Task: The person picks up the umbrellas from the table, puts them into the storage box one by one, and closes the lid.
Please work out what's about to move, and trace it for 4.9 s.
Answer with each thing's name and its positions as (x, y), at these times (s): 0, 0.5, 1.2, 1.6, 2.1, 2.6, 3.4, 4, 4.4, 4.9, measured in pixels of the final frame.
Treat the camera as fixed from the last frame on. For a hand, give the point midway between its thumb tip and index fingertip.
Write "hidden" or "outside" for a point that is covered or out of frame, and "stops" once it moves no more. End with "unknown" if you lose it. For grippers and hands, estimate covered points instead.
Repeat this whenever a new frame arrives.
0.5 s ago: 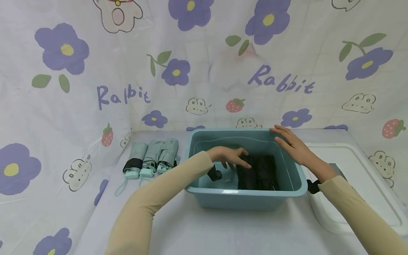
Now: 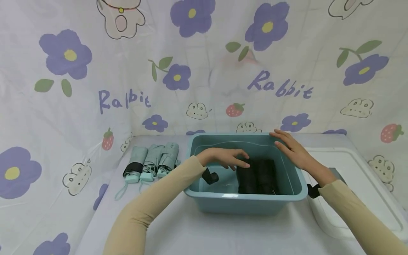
left hand: (248, 159) (243, 152) (211, 130) (197, 131) (190, 134) (187, 142) (184, 151) (185, 153) (185, 153) (184, 146)

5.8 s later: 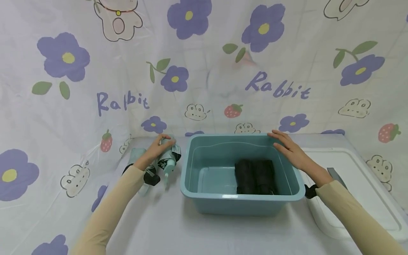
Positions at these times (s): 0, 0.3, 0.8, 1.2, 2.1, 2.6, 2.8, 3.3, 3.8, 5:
light blue folded umbrella: (168, 155) (169, 154) (170, 149) (171, 145) (181, 141) (195, 141) (202, 143) (217, 152) (226, 163) (234, 176)
left hand: (179, 139) (179, 140) (178, 137) (179, 132) (190, 127) (202, 127) (208, 129) (223, 137) (233, 148) (239, 162)

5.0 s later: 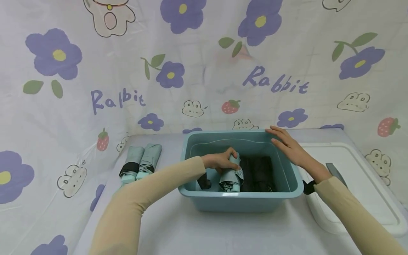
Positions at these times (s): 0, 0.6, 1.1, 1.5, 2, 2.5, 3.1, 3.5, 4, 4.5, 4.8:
left hand: (237, 159) (235, 165) (236, 166) (235, 163) (237, 163) (238, 165) (239, 160) (234, 155) (225, 144) (211, 135) (203, 133)

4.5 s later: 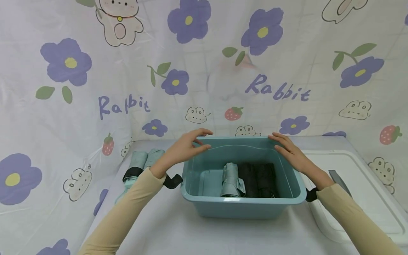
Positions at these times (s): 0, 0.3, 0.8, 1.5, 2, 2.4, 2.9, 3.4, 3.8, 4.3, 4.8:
light blue folded umbrella: (154, 159) (154, 159) (154, 159) (154, 159) (154, 159) (154, 159) (154, 159) (154, 159) (157, 166) (159, 167) (160, 165)
left hand: (214, 139) (206, 138) (196, 140) (188, 149) (182, 155) (175, 158) (169, 159) (167, 157) (169, 157) (171, 159) (171, 161)

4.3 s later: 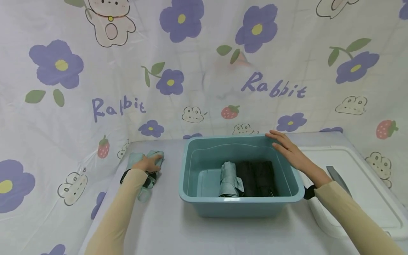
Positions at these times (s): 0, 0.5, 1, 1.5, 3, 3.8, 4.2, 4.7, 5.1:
light blue folded umbrella: (152, 170) (152, 168) (154, 169) (154, 168) (162, 157) (168, 151) (178, 149) (191, 152) (202, 158)
left hand: (169, 159) (168, 161) (169, 160) (169, 157) (171, 145) (176, 139) (187, 138) (200, 142) (210, 147)

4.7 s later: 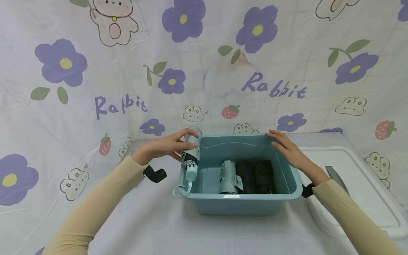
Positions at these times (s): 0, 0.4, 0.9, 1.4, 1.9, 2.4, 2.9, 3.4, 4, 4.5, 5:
light blue folded umbrella: (191, 149) (202, 156) (211, 163) (219, 172) (221, 175) (218, 177) stops
left hand: (201, 140) (210, 145) (219, 152) (227, 158) (229, 163) (227, 168) (222, 168) (223, 167) (223, 163) (225, 161) (219, 153)

